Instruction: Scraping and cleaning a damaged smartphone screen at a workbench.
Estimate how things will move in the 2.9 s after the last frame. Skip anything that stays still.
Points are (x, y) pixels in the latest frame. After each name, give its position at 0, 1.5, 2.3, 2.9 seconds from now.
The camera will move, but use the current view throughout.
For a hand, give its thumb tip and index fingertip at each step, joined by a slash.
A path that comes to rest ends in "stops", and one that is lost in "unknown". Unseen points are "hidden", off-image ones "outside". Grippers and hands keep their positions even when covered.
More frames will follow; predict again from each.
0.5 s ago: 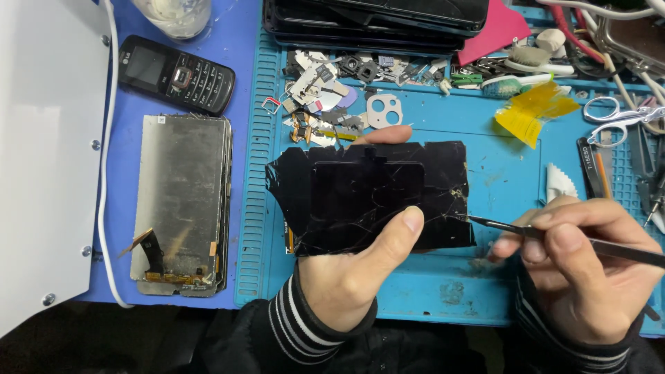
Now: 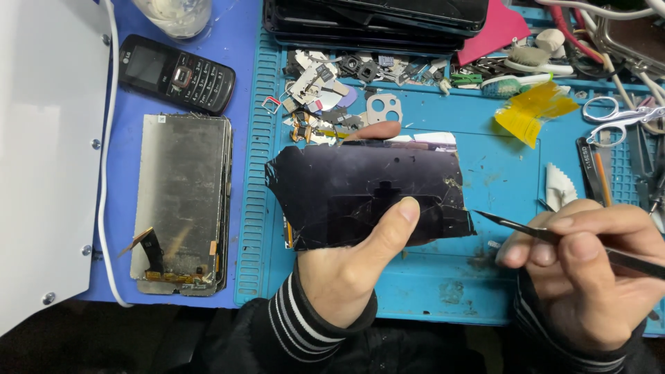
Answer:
cracked black smartphone screen: (372, 195) (363, 199) (375, 222) (375, 214)
slim metal scraping tool: (574, 244) (526, 254) (491, 259) (498, 258)
left hand: (412, 214)/(405, 152) (415, 216)/(386, 136) (441, 247)/(374, 168) (431, 252)/(377, 157)
right hand: (579, 234)/(571, 227) (523, 269)/(541, 245) (474, 300)/(488, 257) (480, 299)/(497, 245)

